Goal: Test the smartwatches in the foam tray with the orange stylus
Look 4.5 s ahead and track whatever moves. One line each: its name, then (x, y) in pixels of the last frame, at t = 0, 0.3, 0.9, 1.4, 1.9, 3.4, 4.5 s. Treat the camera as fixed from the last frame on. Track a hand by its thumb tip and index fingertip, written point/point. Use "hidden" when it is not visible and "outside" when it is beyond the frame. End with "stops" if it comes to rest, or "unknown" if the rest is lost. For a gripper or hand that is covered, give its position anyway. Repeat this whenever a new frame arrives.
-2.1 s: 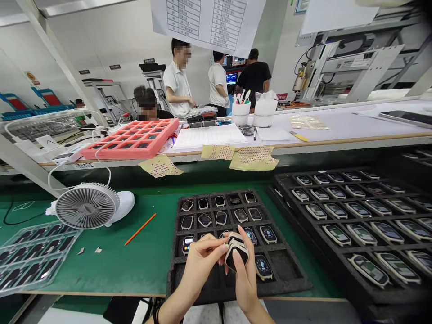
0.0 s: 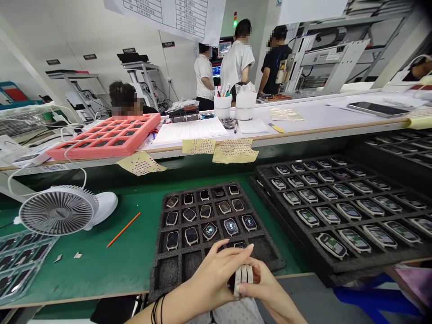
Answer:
white desk fan: (62, 212) (62, 212) (62, 212) (62, 212) (62, 212) (62, 212) (74, 211)
stack of smartwatches: (242, 279) (267, 261) (274, 256) (276, 255) (276, 256) (284, 261) (247, 255)
left hand: (243, 292)/(253, 247) (242, 276)/(237, 226) (241, 266)/(245, 236) (237, 255)/(241, 231) (241, 280)/(249, 252) (253, 242)/(259, 227) (63, 192)/(58, 184)
right hand: (236, 286)/(231, 263) (262, 260)/(255, 245) (270, 253)/(264, 240) (270, 252)/(265, 239) (272, 253)/(266, 241) (282, 256)/(275, 243) (244, 253)/(241, 239)

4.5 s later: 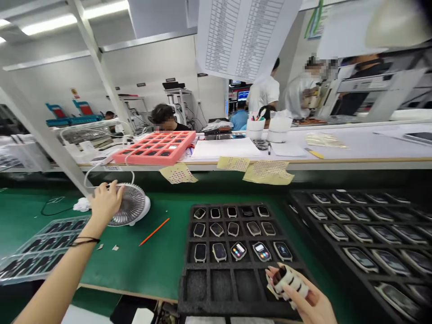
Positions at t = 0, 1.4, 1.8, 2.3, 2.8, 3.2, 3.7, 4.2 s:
orange stylus: (155, 231) (155, 231) (155, 231) (155, 231) (155, 231) (159, 230) (168, 238) (185, 231)
stack of smartwatches: (289, 283) (324, 296) (259, 287) (221, 284) hidden hidden hidden hidden
silver smartwatch: (199, 212) (199, 212) (199, 212) (199, 212) (199, 212) (198, 215) (191, 213) (186, 217)
left hand: (126, 187)/(121, 181) (293, 277)/(306, 255) (255, 297)/(269, 276) (221, 296)/(231, 272) (197, 299)/(210, 277) (162, 234)/(165, 228) (162, 240)/(167, 240) (180, 230)/(186, 243)
right hand: (287, 280)/(280, 265) (319, 291)/(308, 272) (254, 288)/(246, 264) (243, 265)/(235, 255) (237, 253)/(232, 241) (199, 213)/(200, 214) (187, 208)/(192, 210) (182, 208)/(184, 215)

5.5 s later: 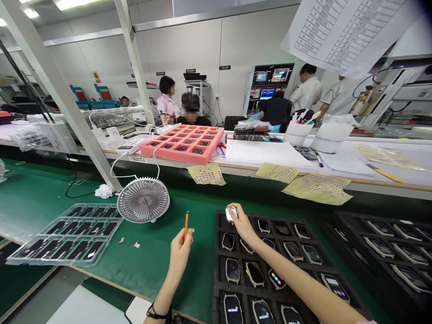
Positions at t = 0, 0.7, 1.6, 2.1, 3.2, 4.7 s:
orange stylus: (186, 229) (213, 240) (229, 242) (231, 241) (195, 243) (246, 243)
silver smartwatch: (231, 214) (227, 225) stops
silver smartwatch: hidden (240, 221) (239, 231) (240, 234) (248, 226) (248, 226)
silver smartwatch: (264, 225) (264, 225) (264, 225) (264, 225) (262, 223) (252, 234)
left hand: (195, 229)/(192, 242) (212, 242)/(213, 252) (228, 243)/(231, 258) (231, 243)/(234, 258) (199, 240)/(198, 242) (246, 243)/(248, 261)
right hand: (227, 212)/(225, 210) (234, 216)/(234, 218) (233, 218)/(234, 226) (232, 219)/(237, 230) (259, 220)/(258, 220) (246, 219)/(246, 223)

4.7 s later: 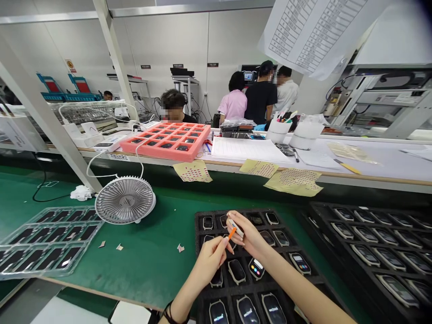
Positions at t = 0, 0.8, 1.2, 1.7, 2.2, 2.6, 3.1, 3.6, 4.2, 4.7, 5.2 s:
orange stylus: (229, 237) (228, 236) (187, 236) (196, 231) (177, 248) (198, 269) (201, 245) (206, 238) (225, 242) stops
silver smartwatch: (235, 228) (236, 230) (232, 220) (219, 230) (238, 216) (241, 219) (245, 215) stops
black smartwatch: (256, 219) (256, 219) (256, 219) (256, 219) (259, 217) (261, 216) (262, 215) (240, 228) (234, 233) (233, 234) (234, 239)
left hand: (229, 236)/(231, 254) (227, 234)/(231, 251) (191, 237)/(190, 251) (200, 234)/(199, 245) (184, 245)/(180, 257) (201, 270)/(199, 259) (203, 246)/(200, 238) (201, 246)/(204, 240) (223, 245)/(225, 260) stops
right hand: (230, 214)/(229, 218) (229, 216)/(231, 223) (227, 207)/(230, 212) (213, 217)/(214, 220) (235, 207)/(235, 210) (240, 214)/(239, 215) (255, 213)/(256, 211) (235, 220)/(232, 219) (227, 220)/(227, 226) (226, 222)/(228, 228) (227, 226)/(230, 231)

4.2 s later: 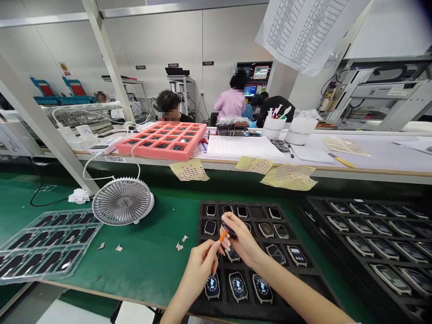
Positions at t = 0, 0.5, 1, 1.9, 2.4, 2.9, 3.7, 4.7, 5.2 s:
orange stylus: (221, 238) (220, 239) (218, 238) (174, 243) (183, 252) (215, 246) (231, 241) (177, 237) (225, 242)
black smartwatch: (229, 229) (228, 230) (230, 235) (258, 211) stops
silver smartwatch: (275, 212) (275, 212) (275, 212) hidden hidden hidden (240, 237) (276, 210) (276, 211)
silver smartwatch: (281, 231) (281, 231) (281, 231) (281, 231) (281, 231) (281, 231) (281, 231) (281, 231) (276, 224)
left hand: (220, 241)/(222, 256) (219, 242)/(223, 258) (218, 240)/(221, 255) (177, 241)/(179, 248) (186, 250)/(187, 254) (213, 246)/(220, 252) (231, 242)/(233, 258) (183, 235)/(180, 237) (225, 245)/(228, 254)

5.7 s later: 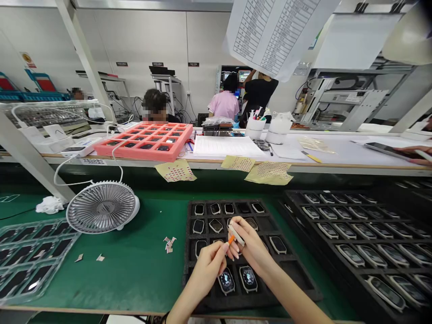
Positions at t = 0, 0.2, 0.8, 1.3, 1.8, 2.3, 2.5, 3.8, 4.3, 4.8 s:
orange stylus: (229, 242) (229, 243) (220, 236) (177, 241) (187, 241) (228, 240) (229, 240) (178, 237) (182, 235) hidden
silver smartwatch: (236, 235) (236, 237) (234, 239) (264, 218) (265, 220) stops
silver smartwatch: (251, 223) (251, 223) (251, 223) (251, 223) (250, 223) (239, 230) (235, 233) (250, 220) hidden hidden
silver smartwatch: (232, 226) (232, 226) (232, 226) (232, 226) (232, 226) (232, 226) (232, 226) (232, 226) (229, 220) (225, 220)
left hand: (229, 242)/(232, 260) (230, 242)/(231, 261) (227, 239)/(226, 256) (183, 238)/(179, 250) (193, 239)/(192, 243) (226, 241)/(229, 256) (229, 241)/(231, 257) (187, 235)/(181, 248) (185, 236)/(184, 240) unknown
right hand: (232, 222)/(232, 227) (231, 224)/(231, 230) (228, 227)/(228, 231) (260, 211)/(260, 214) (247, 220)/(246, 221) (236, 220)/(235, 222) (230, 221)/(230, 225) (246, 214)/(245, 217) (230, 220)/(230, 217) (226, 215)/(224, 213)

